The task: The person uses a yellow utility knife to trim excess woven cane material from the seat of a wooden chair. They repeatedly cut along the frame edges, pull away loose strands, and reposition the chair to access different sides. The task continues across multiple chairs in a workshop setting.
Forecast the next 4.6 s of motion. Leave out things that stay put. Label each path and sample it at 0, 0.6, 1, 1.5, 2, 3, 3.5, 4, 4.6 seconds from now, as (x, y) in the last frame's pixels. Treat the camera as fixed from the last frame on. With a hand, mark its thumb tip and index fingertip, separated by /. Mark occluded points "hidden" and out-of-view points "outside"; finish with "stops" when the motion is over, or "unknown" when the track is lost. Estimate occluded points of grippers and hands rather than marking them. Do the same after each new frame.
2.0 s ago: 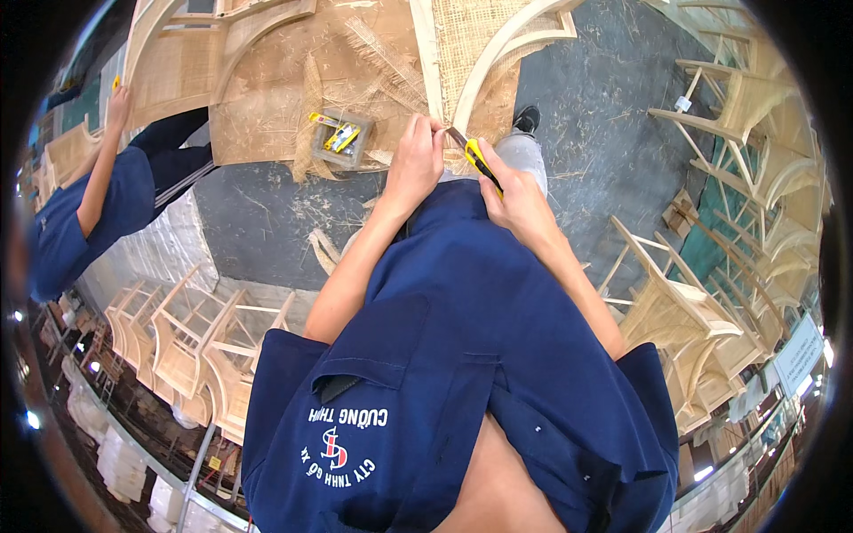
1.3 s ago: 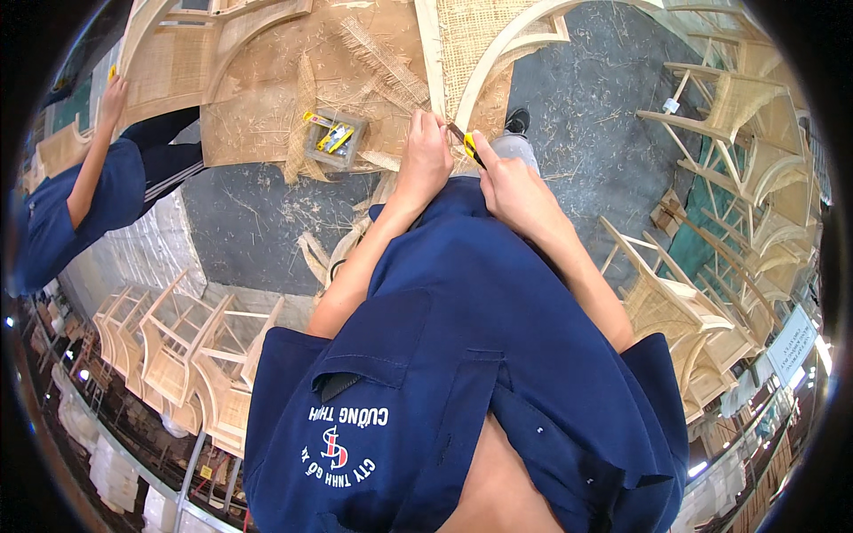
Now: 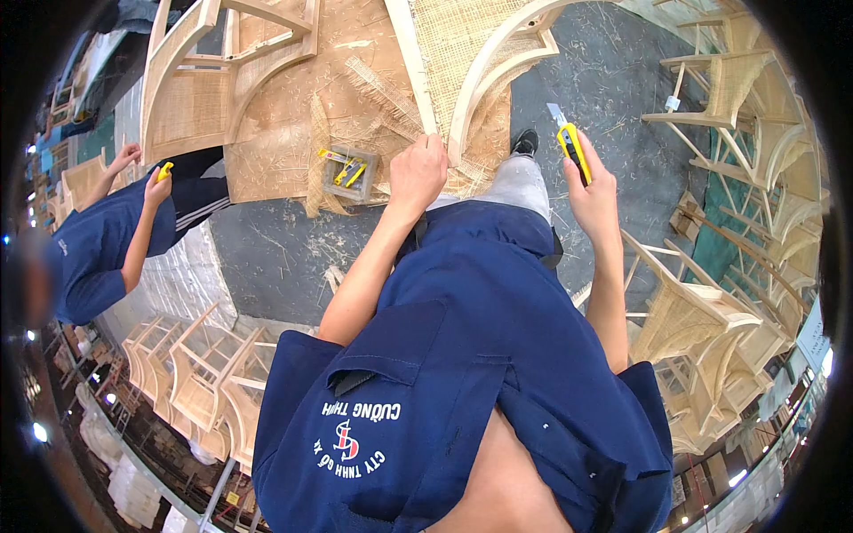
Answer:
yellow utility knife: (572, 144) (501, 154) (574, 136) (579, 136) (587, 140) (593, 155) (598, 161) (602, 163) (596, 167)
left hand: (443, 150)/(434, 151) (431, 144)/(433, 118) (441, 139)/(424, 94) (389, 93)/(356, 68) (438, 106)/(433, 67) (424, 34)/(401, 3) (425, 19)/outside (433, 21)/(438, 5) outside
right hand: (570, 160)/(577, 130) (503, 174)/(504, 136) (571, 153)/(579, 123) (575, 150)/(587, 123) (582, 153)/(595, 130) (589, 167)/(601, 147) (593, 172)/(605, 152) (594, 174)/(607, 154) (586, 179)/(595, 166)

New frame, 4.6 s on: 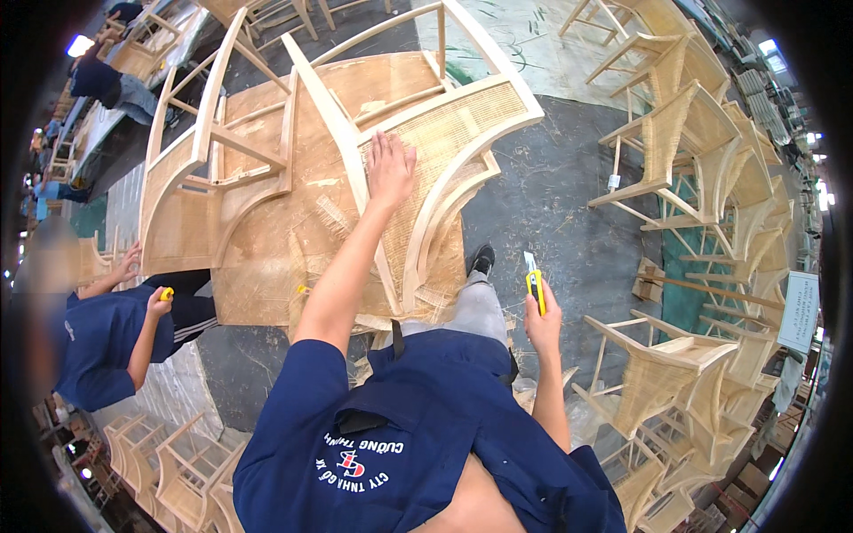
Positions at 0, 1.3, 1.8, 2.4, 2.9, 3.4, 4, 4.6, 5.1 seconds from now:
yellow utility knife: (536, 284) (560, 331) (586, 341) (601, 255) (562, 115) (483, 34) (551, 59) (502, 9) (409, 7)
wooden chair with woven cane panels: (429, 144) (429, 144) (416, 169) (416, 159) (405, 133) (393, 139) (451, 150) (461, 124) (417, 137)
left hand: (414, 148)/(394, 130) (371, 276)/(368, 274) (371, 267)/(370, 269) (367, 271)/(368, 275) (382, 273)/(362, 271) (500, 121)/(491, 134) (555, 153)/(549, 160) (494, 127)/(485, 124) (494, 103)/(477, 122)
right hand: (527, 298)/(535, 282) (552, 334)/(552, 328) (580, 342)/(578, 336) (601, 246)/(594, 250) (553, 97)/(547, 102) (472, 23)/(462, 30) (540, 49)/(534, 55) outside/(481, 3) outside/(385, 9)

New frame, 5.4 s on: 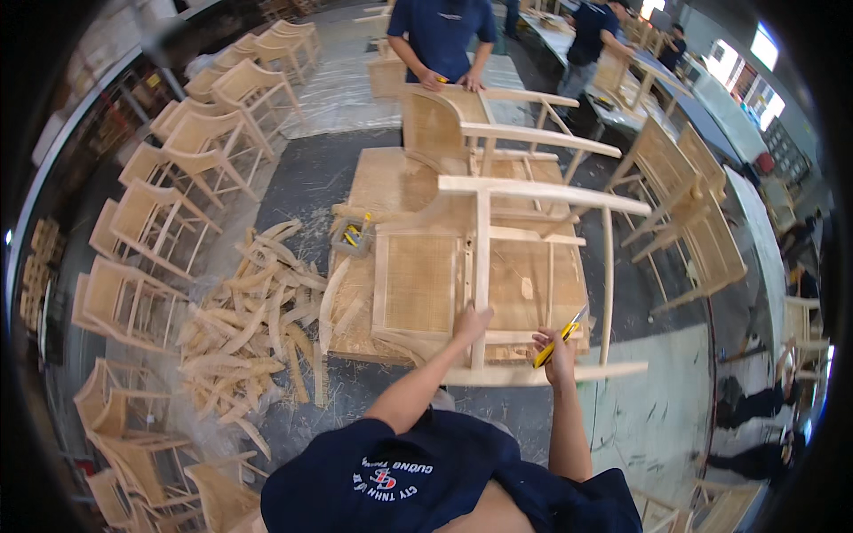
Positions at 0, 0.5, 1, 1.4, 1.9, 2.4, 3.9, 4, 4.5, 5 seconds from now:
yellow utility knife: (557, 340) (557, 374) (555, 348) (551, 412) (579, 405) (594, 389) (570, 215) (574, 212) (562, 185) (557, 192)
wooden chair with woven cane panels: (477, 280) (479, 265) (506, 278) (507, 324) (492, 324) (475, 337) (464, 316) (466, 309) (473, 308) (460, 302)
fringed strip of woven cane: hidden hidden hidden hidden hidden hidden (341, 354) (341, 357) (347, 392) (261, 360)
left hand: (493, 306)/(474, 300) (487, 263)/(476, 267) (485, 284)/(482, 290) (465, 342)/(465, 347) (474, 329)/(468, 339) (462, 384)/(448, 354) (356, 351)/(344, 334) (363, 343)/(350, 326) (362, 366)/(361, 367) (270, 337)/(264, 334)
right hand: (550, 328)/(541, 328) (562, 360)/(557, 358) (563, 331)/(559, 334) (557, 396)/(552, 394) (587, 389)/(579, 393) (602, 373)/(592, 381) (557, 233)/(568, 235) (559, 224)/(570, 228) (552, 207)/(564, 211) (540, 202)/(552, 208)

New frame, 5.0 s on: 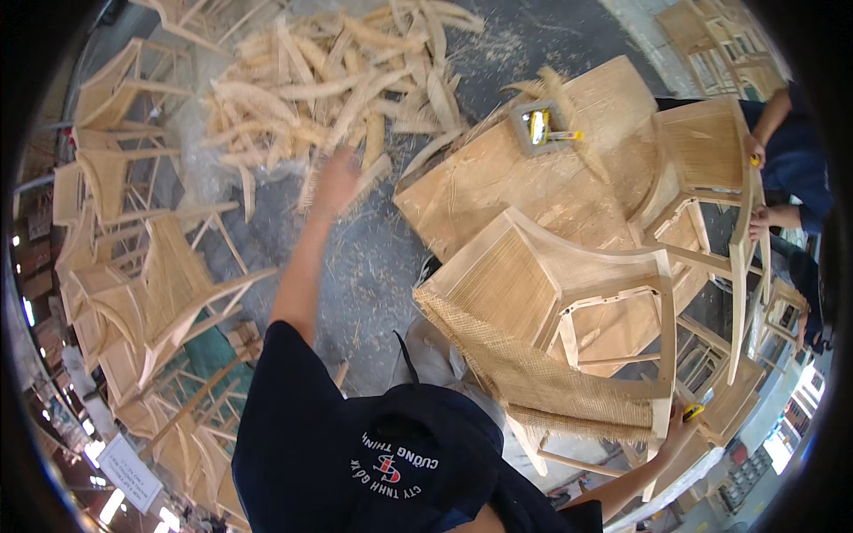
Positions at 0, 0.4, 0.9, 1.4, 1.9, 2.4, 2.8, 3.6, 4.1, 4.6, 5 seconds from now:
yellow utility knife: (690, 413) (651, 461) (571, 396) (561, 396) (613, 405) (650, 321) (651, 312) (658, 311) (647, 321) (627, 332) (610, 339)
wooden chair with woven cane panels: (560, 333) (585, 373) (619, 358) (598, 355) (601, 364) (584, 343) (581, 339) (576, 340) (580, 347) (586, 353) (588, 360)
left hand: (359, 166)/(355, 151) (560, 372)/(564, 330) (601, 336)/(604, 300) (577, 326)/(573, 302) (575, 312)/(582, 269) (474, 267)/(463, 255) (463, 282)/(452, 269) (468, 276)/(452, 266) (473, 282)/(458, 271) (477, 287)/(468, 269) (481, 291)/(475, 273)
right hand: (681, 396)/(677, 407) (663, 447)/(653, 445) (561, 398)/(559, 398) (550, 406)/(548, 408) (605, 404)/(609, 400) (642, 325)/(659, 319) (643, 316)/(662, 310) (651, 314)/(654, 314) (638, 324)/(644, 322) (619, 335)/(629, 334) (599, 342)/(608, 344)

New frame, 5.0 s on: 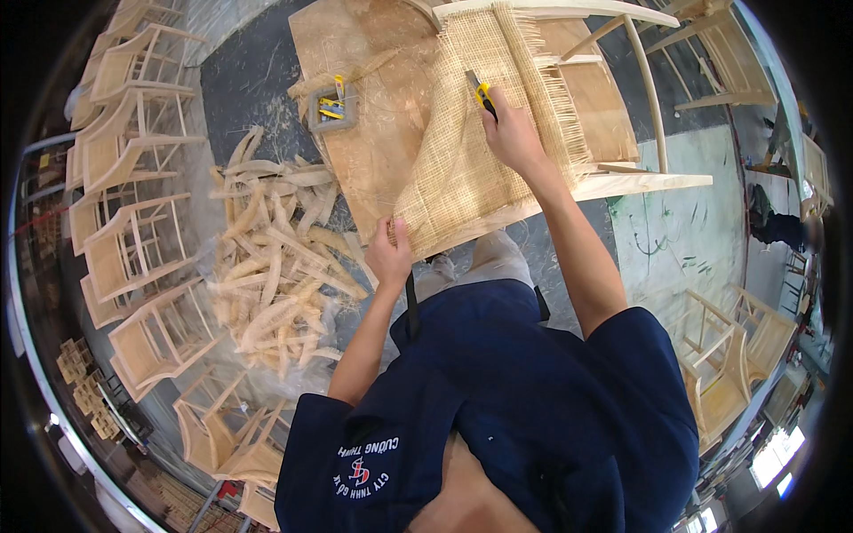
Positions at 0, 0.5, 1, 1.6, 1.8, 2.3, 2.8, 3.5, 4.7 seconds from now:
yellow utility knife: (482, 96) (479, 126) (472, 141) (464, 175) (458, 192) (445, 215) (429, 237) (405, 264) (410, 266)
wooden chair with woven cane panels: (520, 120) (516, 129) (513, 131) (507, 149) (503, 159) (489, 169) (475, 175) (451, 199) (488, 177)
left hand: (400, 217)/(393, 216) (400, 218)/(395, 216) (398, 216)/(393, 214) (390, 216)/(390, 203) (393, 221)/(392, 203) (407, 219)/(405, 201) (411, 216)/(417, 199) (410, 215)/(420, 201) (377, 212)/(380, 195)
right hand: (483, 110)/(490, 99) (477, 145)/(486, 130) (467, 161)/(481, 150) (459, 198)/(471, 188) (451, 212)/(464, 203) (436, 234)/(449, 226) (418, 255)/(431, 250) (392, 281)/(411, 271) (429, 282)/(407, 261)

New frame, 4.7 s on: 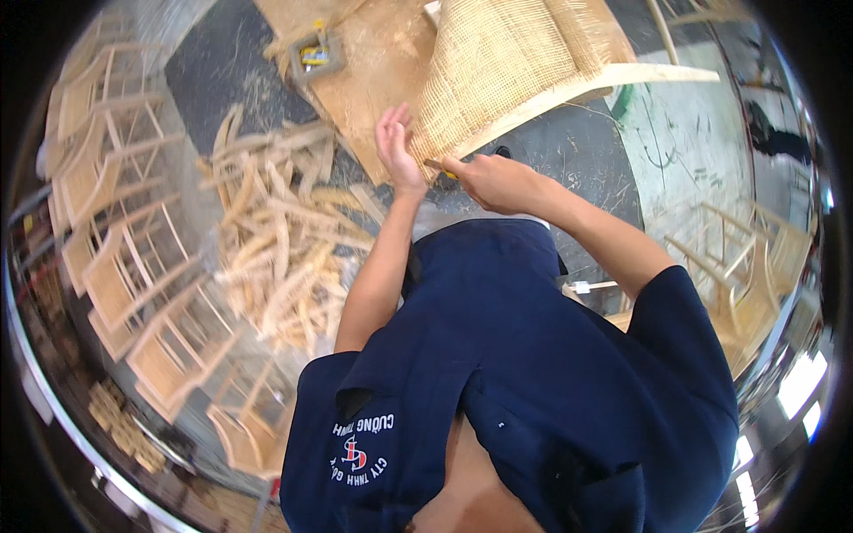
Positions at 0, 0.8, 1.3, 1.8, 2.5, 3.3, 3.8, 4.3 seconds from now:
yellow utility knife: (446, 171) (438, 140) (438, 146) (443, 141) (462, 127) (481, 118) (514, 97) (546, 78)
wooden chair with woven cane panels: (513, 67) (512, 46) (528, 24) (511, 21) (507, 19) (505, 22) (515, 19) (513, 15)
left hand: (398, 119)/(396, 105) (372, 145)/(359, 138) (368, 191)/(387, 160) (368, 170)/(380, 158) (370, 166)/(378, 163) (372, 180)/(374, 174) (371, 180)/(374, 175) (366, 186)/(369, 180)
right hand: (471, 185)/(441, 166) (459, 133)/(431, 141) (456, 131)/(437, 138) (466, 125)/(446, 132) (486, 114)/(465, 119) (505, 103)/(485, 106) (543, 83)/(517, 85) (571, 64)/(547, 67)

